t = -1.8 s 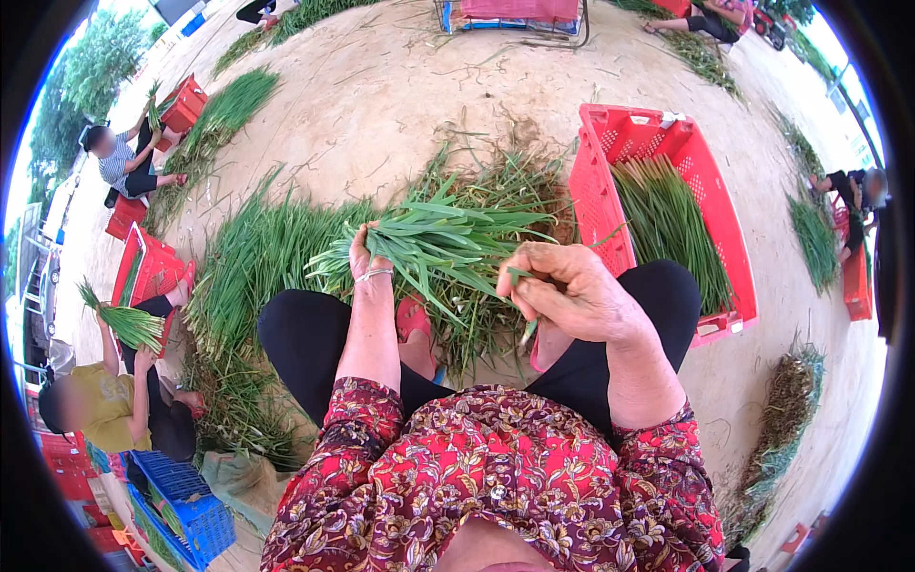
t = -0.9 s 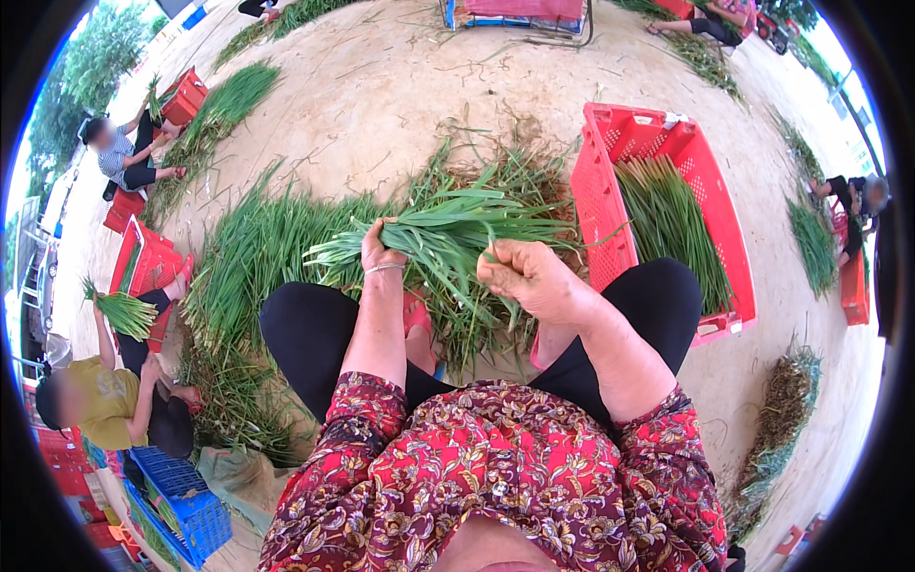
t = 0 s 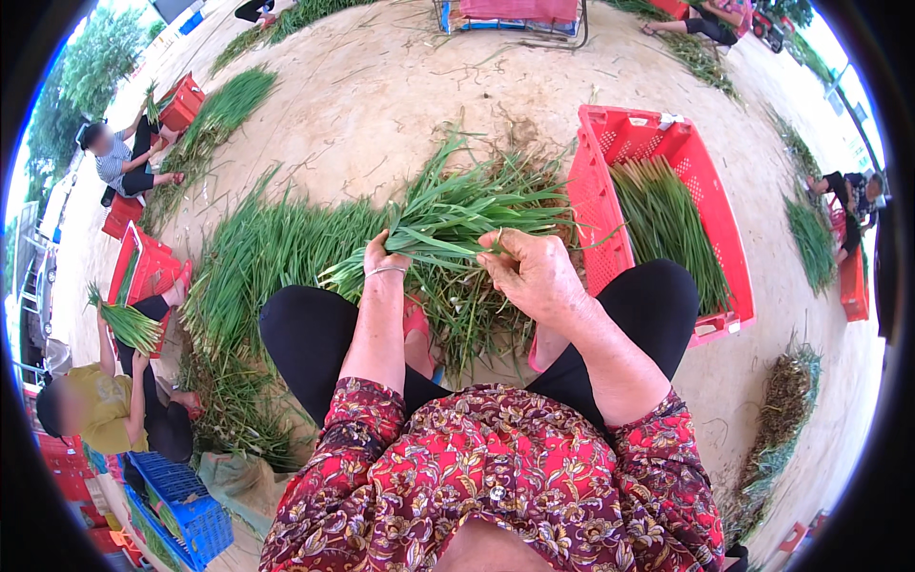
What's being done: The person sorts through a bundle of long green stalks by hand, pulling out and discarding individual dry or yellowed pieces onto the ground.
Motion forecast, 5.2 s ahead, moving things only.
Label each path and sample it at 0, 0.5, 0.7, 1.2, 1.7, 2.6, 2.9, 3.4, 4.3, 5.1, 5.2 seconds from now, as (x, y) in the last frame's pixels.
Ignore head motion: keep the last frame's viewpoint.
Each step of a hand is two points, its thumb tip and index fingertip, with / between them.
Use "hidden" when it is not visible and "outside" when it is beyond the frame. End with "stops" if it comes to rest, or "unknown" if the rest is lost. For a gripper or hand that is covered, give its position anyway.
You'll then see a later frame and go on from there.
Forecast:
torn yellow-tipped leaf scraps: (500, 257) (509, 249) (512, 246) (505, 241) (502, 232) (615, 258) (625, 233) hidden hidden hidden hidden
left hand: (385, 228)/(393, 221) (386, 228)/(395, 222) (389, 228)/(399, 221) (390, 230)/(399, 223) (388, 230)/(399, 223) (366, 227)/(377, 211) (363, 226)/(371, 213) (367, 222)/(375, 217) (355, 225)/(363, 219) (359, 225)/(368, 213) (360, 224)/(369, 213)
right hand: (482, 261)/(488, 245) (492, 244)/(488, 231) (490, 245)/(492, 224) (487, 245)/(490, 238) (481, 241)/(488, 231) (615, 236)/(609, 249) (609, 211)/(593, 216) (525, 236)/(528, 209) (527, 228)/(527, 222) (601, 160)/(593, 164) (585, 170)/(576, 176)

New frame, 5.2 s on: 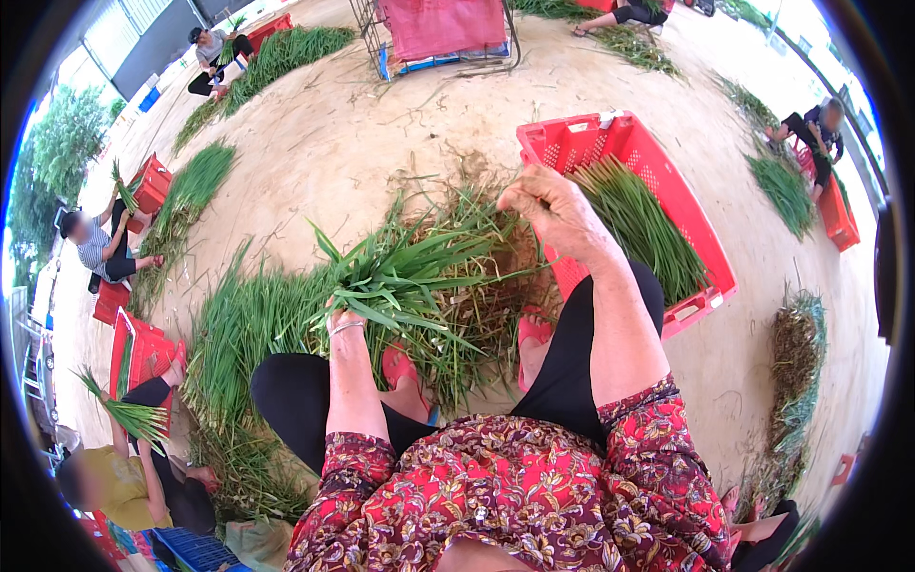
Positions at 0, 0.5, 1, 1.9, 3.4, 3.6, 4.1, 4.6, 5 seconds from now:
right hand: (513, 196)/(508, 204) (485, 235)/(486, 246) (481, 261)/(493, 257) (493, 225)/(484, 233) (438, 295)/(444, 288) (432, 295)/(434, 292) (428, 308)/(426, 287) (422, 290)/(428, 282) (416, 337)/(426, 347)

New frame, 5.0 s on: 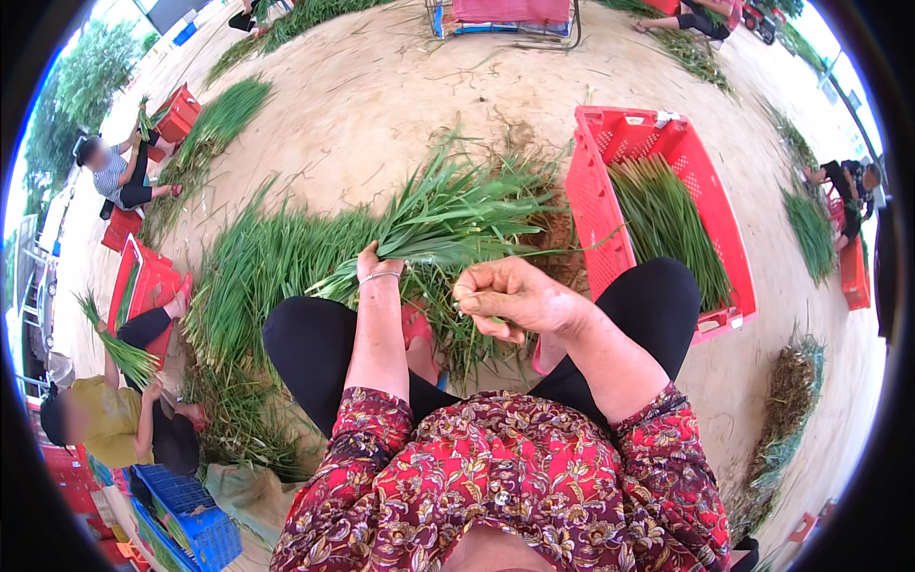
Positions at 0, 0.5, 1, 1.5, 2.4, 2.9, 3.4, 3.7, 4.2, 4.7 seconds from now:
right hand: (466, 300)/(472, 313) (472, 251)/(486, 239) (460, 269)/(469, 289) (543, 249)/(533, 273) (476, 248)/(478, 250) (498, 240)/(491, 248) (471, 237)/(464, 242) (461, 241)/(459, 234) (461, 245)/(458, 245) (459, 251)/(456, 246)

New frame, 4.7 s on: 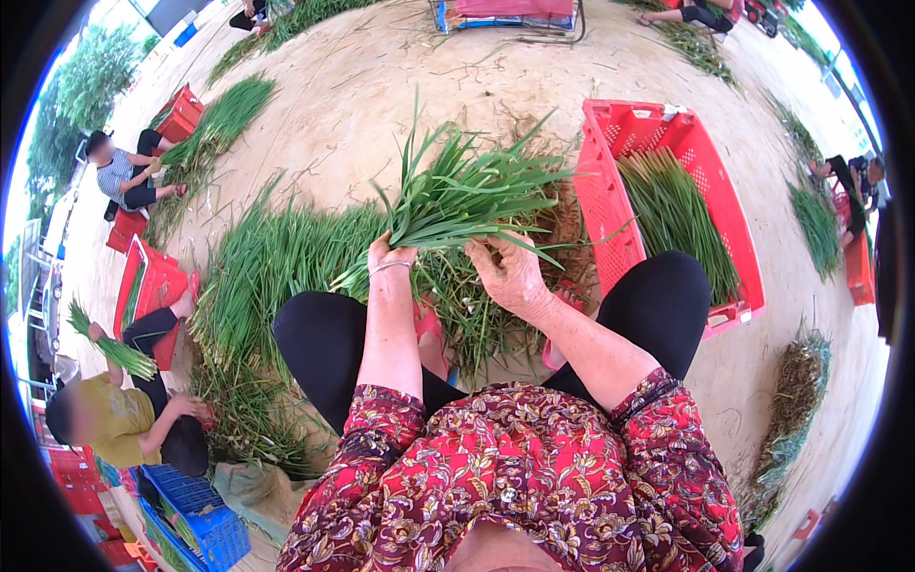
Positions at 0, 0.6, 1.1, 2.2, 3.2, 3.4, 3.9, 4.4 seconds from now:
bundle of long green stalks: (429, 210) (425, 208) (424, 209) (424, 209) (427, 209) (428, 221) (437, 230) (439, 232)
left hand: (390, 228)/(400, 208) (382, 230)/(390, 212) (382, 230)/(391, 212) (381, 230)/(390, 210) (386, 231)/(396, 213) (390, 232)/(402, 217) (402, 234)/(417, 224) (406, 236)/(419, 227)
right hand: (472, 245)/(469, 240) (496, 253)/(496, 254) (478, 249)/(479, 260) (494, 235)/(491, 225) (487, 240)/(481, 260) (487, 222)/(478, 226) (472, 238)/(481, 215) (468, 236)/(482, 224)

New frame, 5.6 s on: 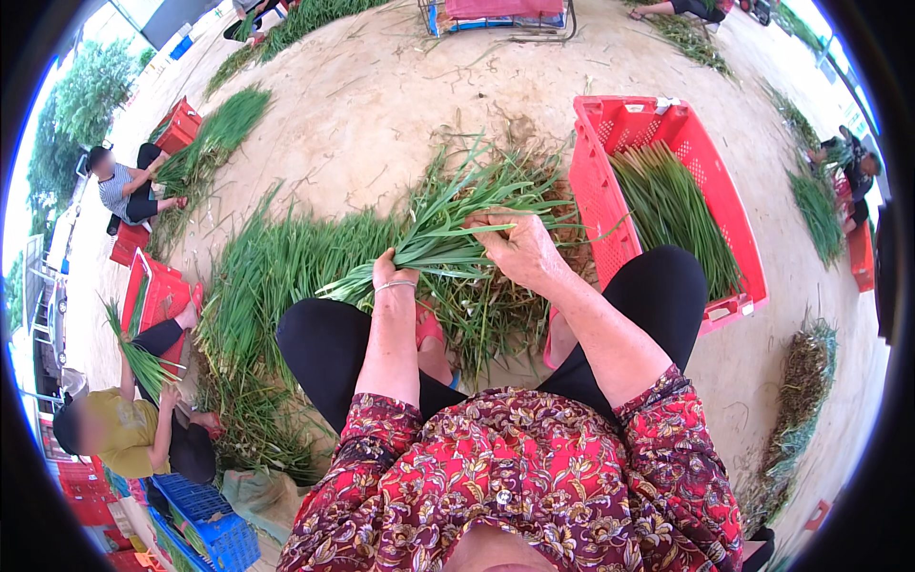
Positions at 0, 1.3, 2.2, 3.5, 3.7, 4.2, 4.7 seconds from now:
bundle of long green stalks: (426, 242) (336, 231) (468, 232) (451, 239) (465, 248) (439, 241) (491, 248)
left hand: (392, 245)/(403, 235) (364, 223)/(351, 204) (497, 286)/(495, 258) (475, 303)/(480, 278) (479, 316)/(487, 284) (470, 295)/(473, 273) (495, 310)/(493, 268)
right hand: (477, 231)/(468, 228) (511, 233)/(502, 196) (534, 159)/(543, 116) (548, 140)/(544, 134) (552, 147)/(551, 143) (529, 183)/(545, 156) (534, 161)/(531, 145)

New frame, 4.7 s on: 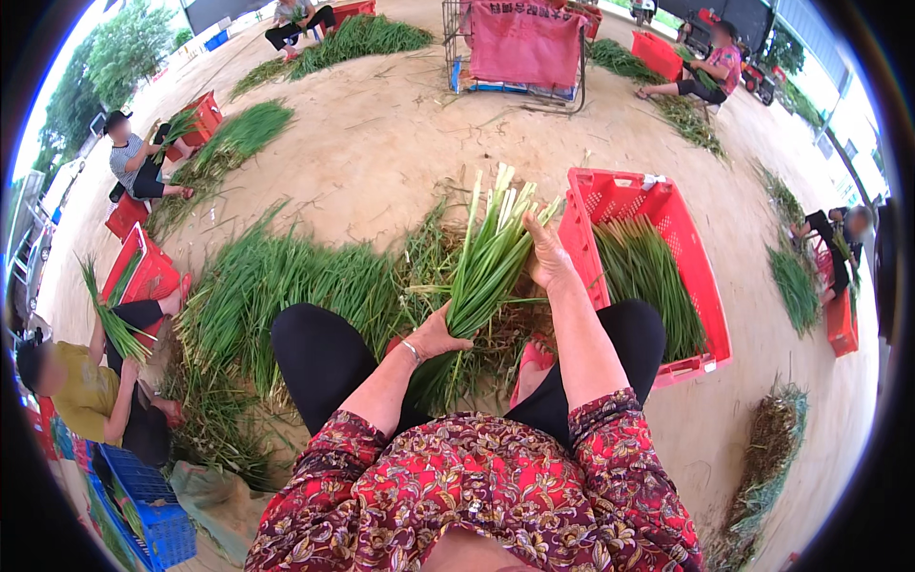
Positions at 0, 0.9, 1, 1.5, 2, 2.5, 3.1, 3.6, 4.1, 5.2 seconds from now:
bundle of long green stalks: (475, 290) (461, 283) (461, 282) (461, 285) (460, 281) (443, 276) stops
left hand: (472, 345)/(474, 308) (462, 333)/(459, 299) (461, 330)/(457, 299) (463, 327)/(453, 294) (465, 322)/(443, 275) (466, 313)/(450, 275) (466, 317)/(463, 287) (473, 312)/(461, 279) (469, 309)/(460, 283) (472, 302)/(458, 270)
right hand: (523, 217)/(522, 205) (560, 194)/(564, 195) (544, 200)/(545, 199) (514, 220)/(515, 227) (465, 282)/(469, 278) (466, 277)/(468, 275) (465, 278)/(467, 278) (453, 284)/(458, 275) (457, 277)/(458, 280) (488, 275)/(491, 272)

